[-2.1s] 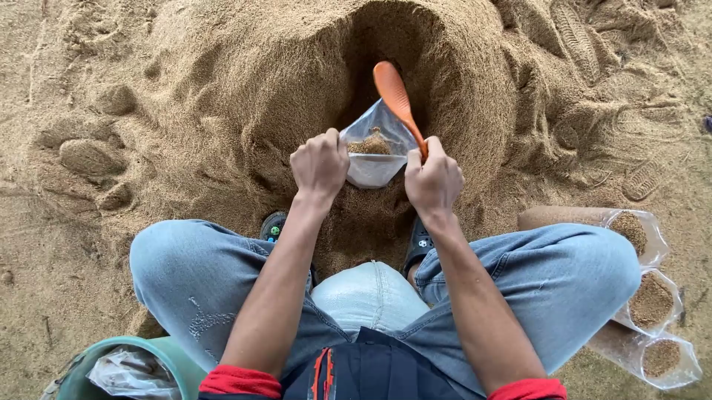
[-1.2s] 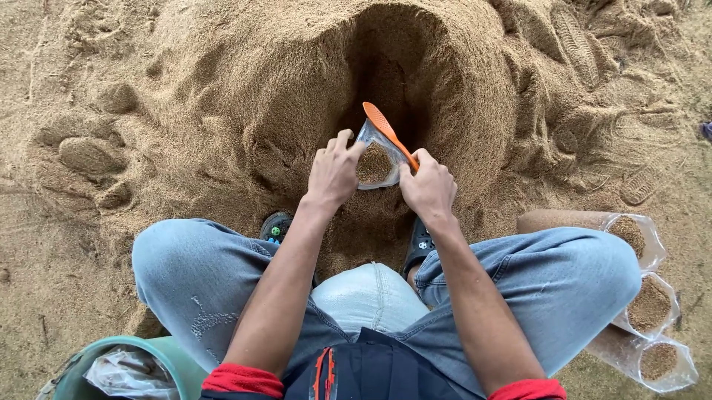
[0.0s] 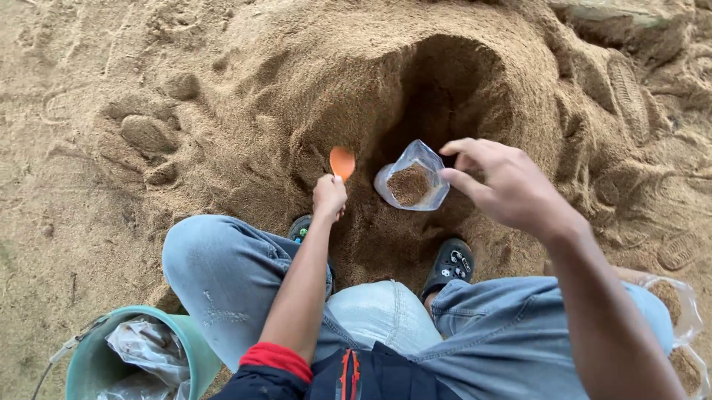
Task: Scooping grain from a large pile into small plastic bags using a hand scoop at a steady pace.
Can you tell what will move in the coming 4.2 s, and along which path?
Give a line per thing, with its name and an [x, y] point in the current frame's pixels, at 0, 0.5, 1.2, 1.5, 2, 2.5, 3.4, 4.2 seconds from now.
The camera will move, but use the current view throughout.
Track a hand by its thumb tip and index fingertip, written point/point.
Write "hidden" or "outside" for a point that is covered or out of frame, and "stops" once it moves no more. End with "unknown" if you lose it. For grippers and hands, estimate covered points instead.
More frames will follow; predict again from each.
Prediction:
orange plastic scoop: [342, 170] [347, 155] [381, 156] [401, 168] [343, 164] [345, 144] [400, 167] [348, 153]
left hand: [337, 179]/[344, 191] [342, 156]/[347, 162] [368, 165]/[368, 179] [379, 187]/[375, 188] [335, 176]/[334, 178] [342, 150]/[346, 155] [376, 192]/[377, 189] [346, 170]/[344, 168]
right hand: [448, 175]/[441, 154] [464, 177]/[463, 160] [460, 179]/[456, 159] [459, 182]/[456, 162] [455, 186]/[452, 165] [451, 180]/[450, 161] [452, 184]/[448, 165] [451, 180]/[451, 160]

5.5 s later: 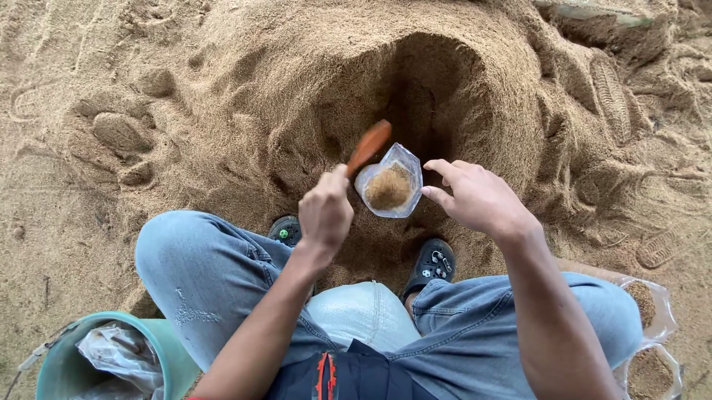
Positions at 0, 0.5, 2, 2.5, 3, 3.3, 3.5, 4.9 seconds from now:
orange plastic scoop: [364, 150] [327, 156] [354, 147] [329, 147] [336, 132] [353, 144] [368, 163] [334, 139]
left hand: [339, 182]/[344, 170] [319, 172]/[323, 171] [340, 179]/[346, 170] [327, 164]/[327, 159] [332, 152]/[337, 149] [344, 166]/[354, 162] [353, 189]/[365, 182] [329, 157]/[335, 156]

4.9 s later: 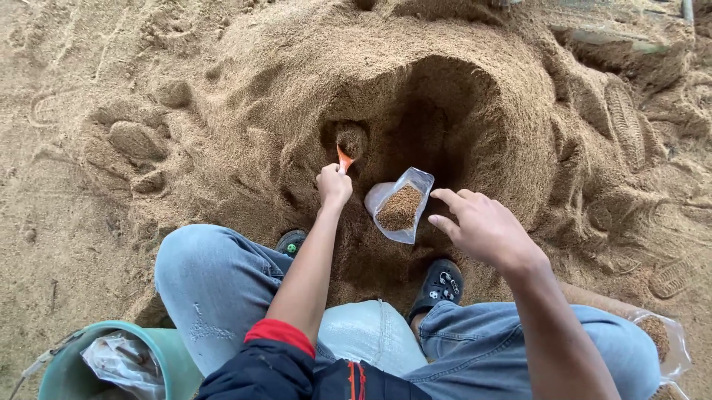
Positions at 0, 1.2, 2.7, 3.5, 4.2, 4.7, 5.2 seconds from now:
orange plastic scoop: [345, 157] [366, 172] [375, 169] [352, 182] [349, 156] [362, 158] [393, 209]
left hand: [339, 174]/[345, 173] [348, 204]/[352, 194] [362, 194]/[376, 193] [340, 208]/[346, 201] [346, 168]/[352, 169] [352, 178]/[362, 178] [371, 236]/[379, 229]
right hand: [436, 217]/[434, 196] [426, 230]/[435, 215] [430, 227]/[441, 207] [428, 227]/[438, 208] [425, 226]/[435, 205] [427, 224]/[437, 205] [428, 228]/[439, 196]

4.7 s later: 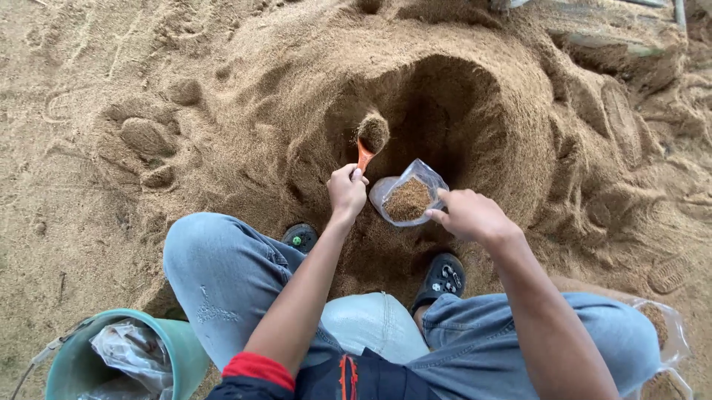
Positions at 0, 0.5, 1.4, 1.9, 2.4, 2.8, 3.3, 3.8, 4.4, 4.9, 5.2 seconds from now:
orange plastic scoop: [366, 151] [397, 198] [350, 176] [356, 155] [376, 174] [393, 202] [352, 191] [355, 161] [371, 168] [395, 196] [361, 172]
left hand: [357, 171]/[366, 171] [375, 224]/[383, 217] [344, 197]/[347, 194] [352, 171]/[358, 174] [364, 195]/[373, 197] [374, 223]/[382, 221] [344, 210]/[354, 212] [355, 175]/[357, 174] [361, 190]/[370, 191] [368, 225]/[374, 218] [346, 199]/[350, 197]

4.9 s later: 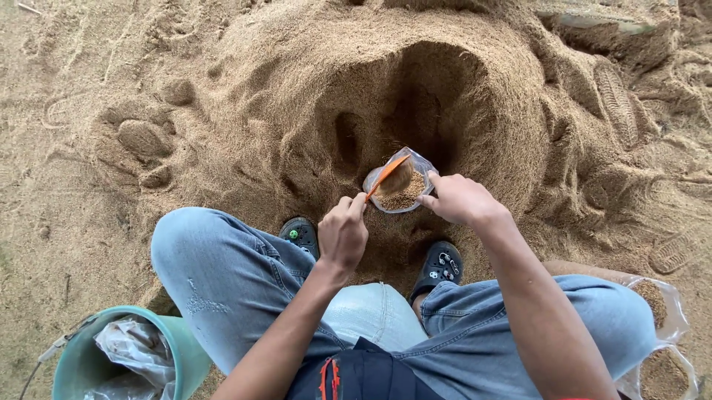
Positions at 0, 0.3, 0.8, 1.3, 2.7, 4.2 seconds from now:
orange plastic scoop: [384, 176] [351, 156] [344, 160] [342, 142] [340, 184] [378, 150]
left hand: [357, 206]/[364, 199] [337, 183]/[341, 181] [336, 178]/[343, 181] [339, 161]/[345, 163] [342, 205]/[342, 202] [366, 179]/[374, 171]

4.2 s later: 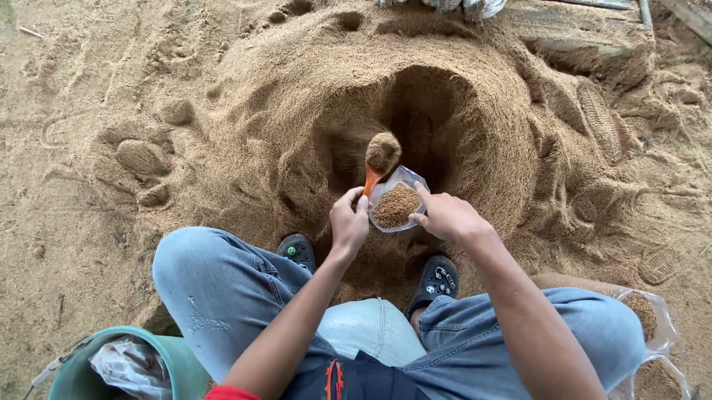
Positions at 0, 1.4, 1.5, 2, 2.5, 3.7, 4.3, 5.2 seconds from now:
orange plastic scoop: [375, 170] [342, 174] [343, 170] [359, 157] [381, 197] [431, 149] [440, 177] [443, 198]
left hand: [364, 197]/[371, 189] [339, 188]/[340, 187] [339, 179]/[341, 180] [352, 179]/[358, 180] [358, 228]/[366, 227] [385, 203]/[368, 194] [376, 167]/[368, 173] [347, 198]/[330, 202]
right hand: [413, 220]/[417, 187] [415, 214]/[416, 182] [413, 216]/[415, 185] [414, 216]/[420, 186] [414, 215]/[422, 187] [434, 174]/[430, 190] [452, 206]/[454, 188] [436, 207]/[435, 212]

